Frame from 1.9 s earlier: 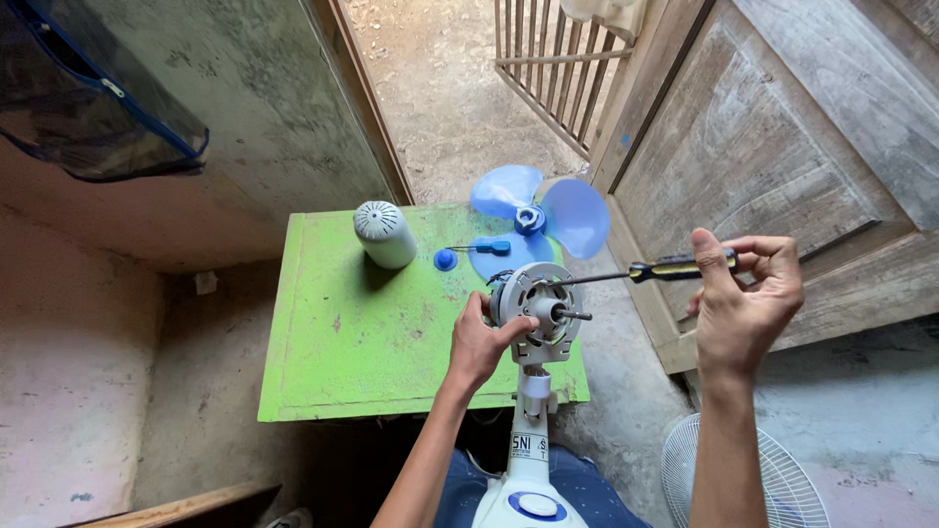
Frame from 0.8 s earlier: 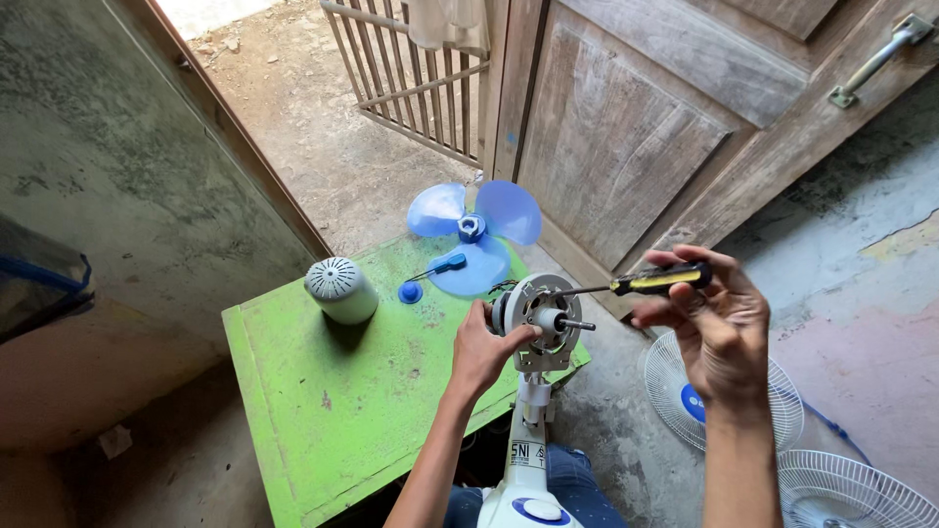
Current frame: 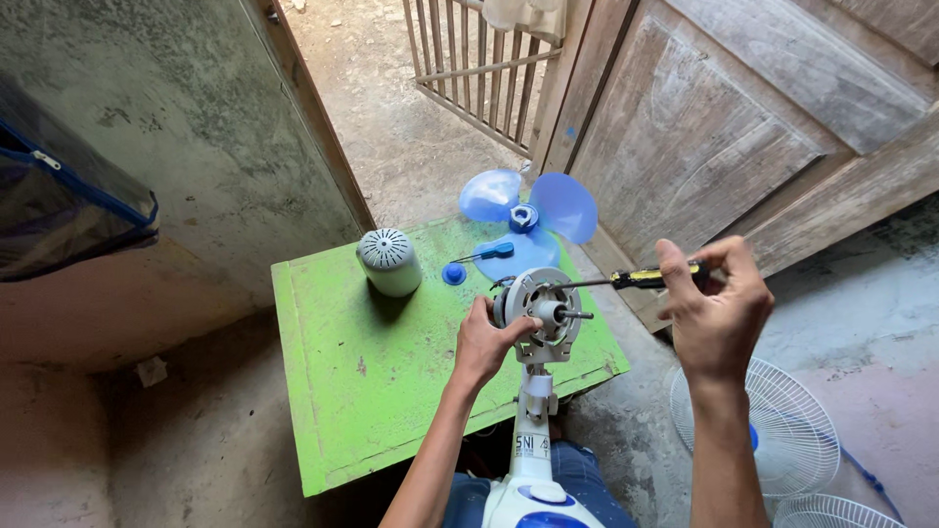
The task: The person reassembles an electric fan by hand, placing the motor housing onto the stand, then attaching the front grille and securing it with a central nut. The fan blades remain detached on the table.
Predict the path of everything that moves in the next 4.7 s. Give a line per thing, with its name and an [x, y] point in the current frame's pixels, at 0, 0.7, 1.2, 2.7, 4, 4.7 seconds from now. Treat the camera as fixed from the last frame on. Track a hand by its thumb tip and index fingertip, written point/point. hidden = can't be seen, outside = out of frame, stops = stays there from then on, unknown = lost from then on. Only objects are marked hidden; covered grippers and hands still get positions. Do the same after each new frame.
black and yellow screwdriver: [631, 279] [653, 281] [659, 289] [739, 330] [656, 172] [632, 154]
white and blue fan stand with motor: [536, 399] [538, 402] [542, 399] [568, 415] [586, 336] [597, 317]
left hand: [537, 323]/[500, 317] [543, 326]/[506, 320] [547, 324]/[509, 319] [598, 337]/[563, 320] [569, 260]/[526, 267] [560, 250]/[517, 271]
right hand: [668, 253]/[689, 266] [693, 262]/[681, 247] [691, 270]/[706, 255] [809, 347]/[822, 318] [700, 138]/[702, 124] [664, 128]/[652, 111]

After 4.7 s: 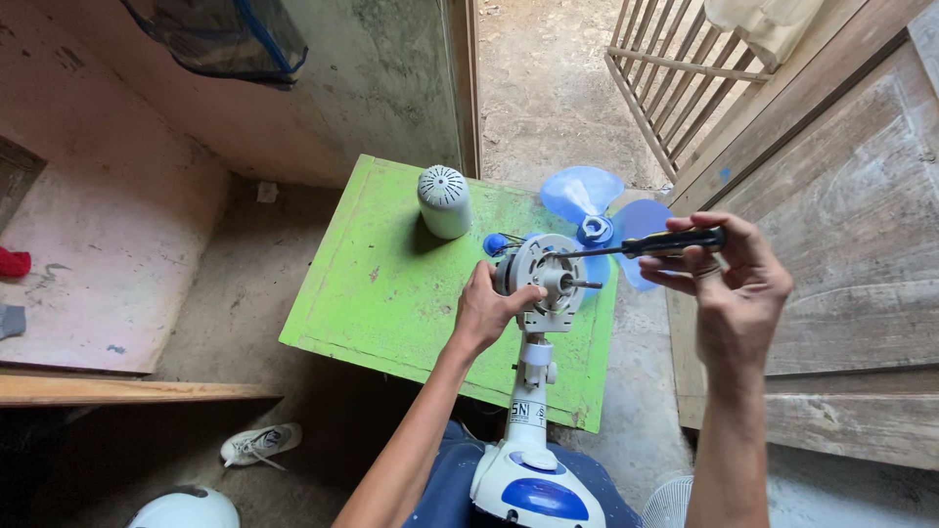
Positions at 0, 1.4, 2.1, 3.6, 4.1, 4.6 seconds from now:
black and yellow screwdriver: [640, 248] [644, 286] [632, 288] [584, 306] [546, 351] [533, 404]
white and blue fan stand with motor: [534, 375] [534, 378] [533, 380] [502, 391] [461, 408] [448, 425]
left hand: [540, 293]/[499, 286] [544, 301]/[503, 286] [542, 302]/[499, 288] [526, 313]/[487, 290] [505, 340]/[479, 307] [502, 368]/[488, 328]
right hand: [691, 240]/[692, 215] [702, 268]/[713, 264] [689, 270]/[699, 267] [639, 305]/[662, 254] [608, 376]/[617, 353] [572, 409]/[626, 451]

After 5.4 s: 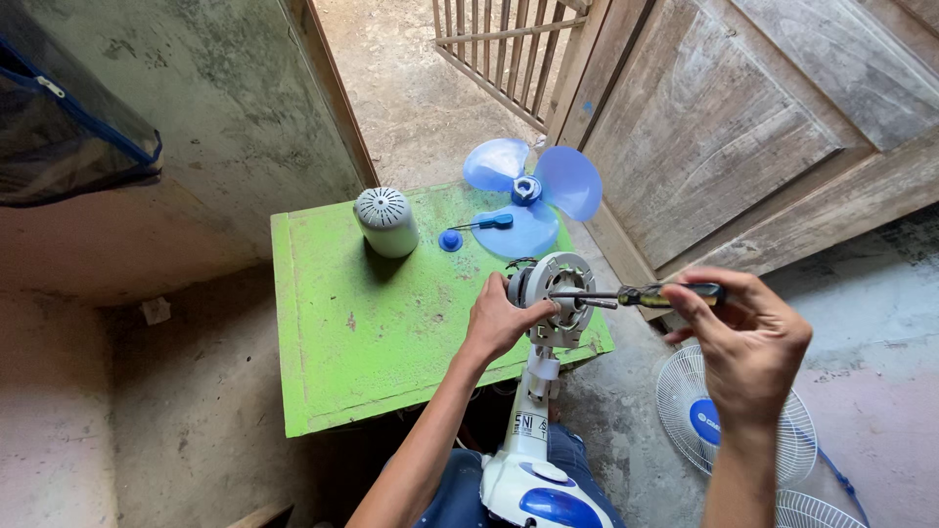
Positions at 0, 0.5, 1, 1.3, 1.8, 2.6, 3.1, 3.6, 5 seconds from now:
black and yellow screwdriver: [637, 296] [638, 296] [645, 294] [628, 287] [620, 283] [646, 289] [642, 273] [649, 290] [644, 308]
right hand: [677, 277]/[685, 262] [686, 272]/[693, 271] [675, 253]/[684, 252] [702, 287]/[680, 266] [689, 277]/[680, 254] [671, 260]/[682, 265] [666, 257]/[701, 245] [696, 259]/[711, 254] [702, 275]/[667, 312]

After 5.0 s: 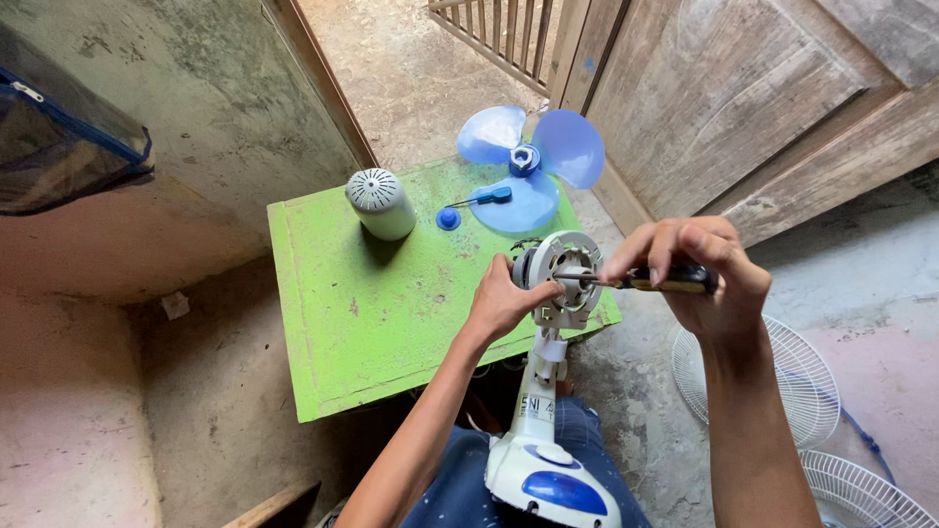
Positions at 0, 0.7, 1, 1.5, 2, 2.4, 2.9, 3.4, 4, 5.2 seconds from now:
black and yellow screwdriver: [634, 279] [610, 304] [622, 271] [607, 276] [627, 230] [624, 239] [609, 267] [614, 261] [617, 263] [682, 252]
white and blue fan stand with motor: [543, 370] [540, 372] [540, 375] [540, 369] [553, 370] [534, 359] stops
left hand: [560, 290]/[516, 277] [548, 291]/[503, 279] [551, 295]/[507, 281] [547, 289]/[507, 278] [570, 292]/[525, 276] [541, 277]/[506, 267] [534, 271]/[502, 263] [535, 274]/[500, 263] [545, 286]/[507, 268] [541, 280]/[504, 265]
right hand: [696, 240]/[659, 282] [717, 280]/[677, 295] [671, 270]/[639, 256] [613, 286]/[649, 286] [632, 198]/[628, 175] [668, 218]/[658, 198] [613, 283]/[604, 259] [614, 275]/[606, 253] [615, 278]/[612, 267] [687, 266]/[684, 244]

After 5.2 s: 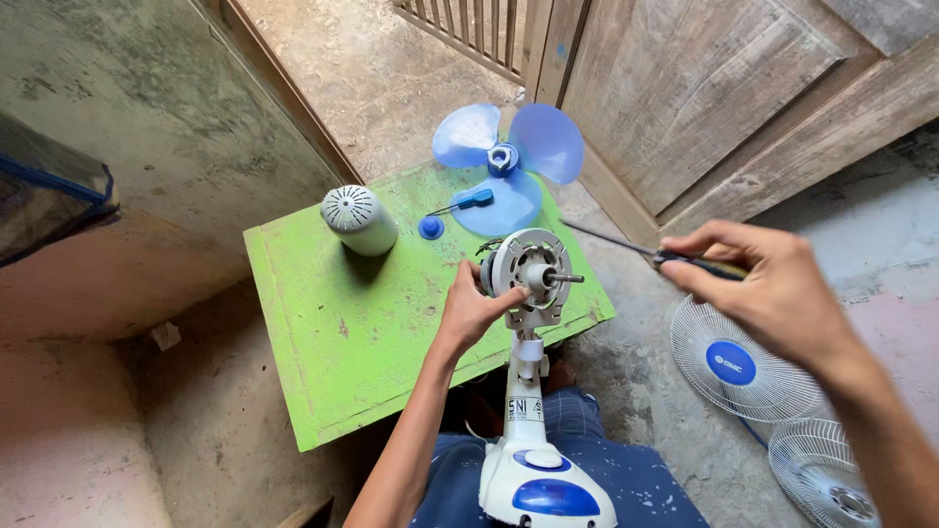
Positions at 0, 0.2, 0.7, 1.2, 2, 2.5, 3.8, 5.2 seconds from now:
black and yellow screwdriver: [659, 257] [629, 287] [627, 285] [628, 285] [632, 267] [629, 271] [612, 304] [601, 283]
left hand: [523, 293]/[486, 280] [532, 294]/[491, 281] [534, 296]/[490, 282] [535, 297]/[493, 283] [540, 305]/[496, 279] [538, 307]/[492, 284] [490, 298]/[468, 283] [502, 298]/[473, 281]
right hand: [665, 271]/[660, 248] [635, 295]/[632, 274] [634, 295]/[633, 275] [633, 295]/[631, 278] [632, 274]/[644, 266] [632, 269]/[635, 276] [611, 322]/[614, 302] [597, 290]/[608, 279]

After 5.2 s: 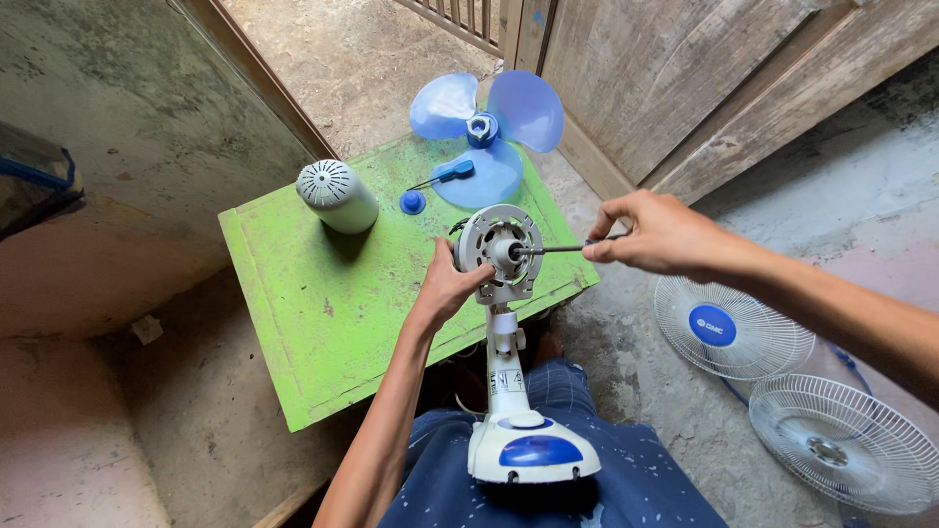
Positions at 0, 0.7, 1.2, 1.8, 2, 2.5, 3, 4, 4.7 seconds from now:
black and yellow screwdriver: [593, 248] [598, 291] [585, 282] [589, 273] [592, 279] [590, 275] [580, 268] [598, 287] [545, 270]
white and blue fan stand with motor: [505, 345] [517, 338] [516, 337] [512, 340] [512, 340] [518, 338] [512, 338] [470, 346] [466, 333]
left hand: [492, 268]/[461, 252] [506, 266]/[471, 249] [507, 265]/[470, 249] [508, 268]/[465, 249] [505, 268]/[463, 248] [512, 266]/[470, 249] [506, 265]/[465, 252] [428, 288]/[406, 284] [399, 319]/[386, 318]
right hand: [589, 255]/[600, 244] [598, 308]/[604, 294] [604, 304]/[584, 276] [588, 276]/[594, 276] [595, 272]/[603, 281] [616, 292]/[615, 269] [576, 278]/[602, 272] [595, 294]/[607, 283] [547, 289]/[558, 260]

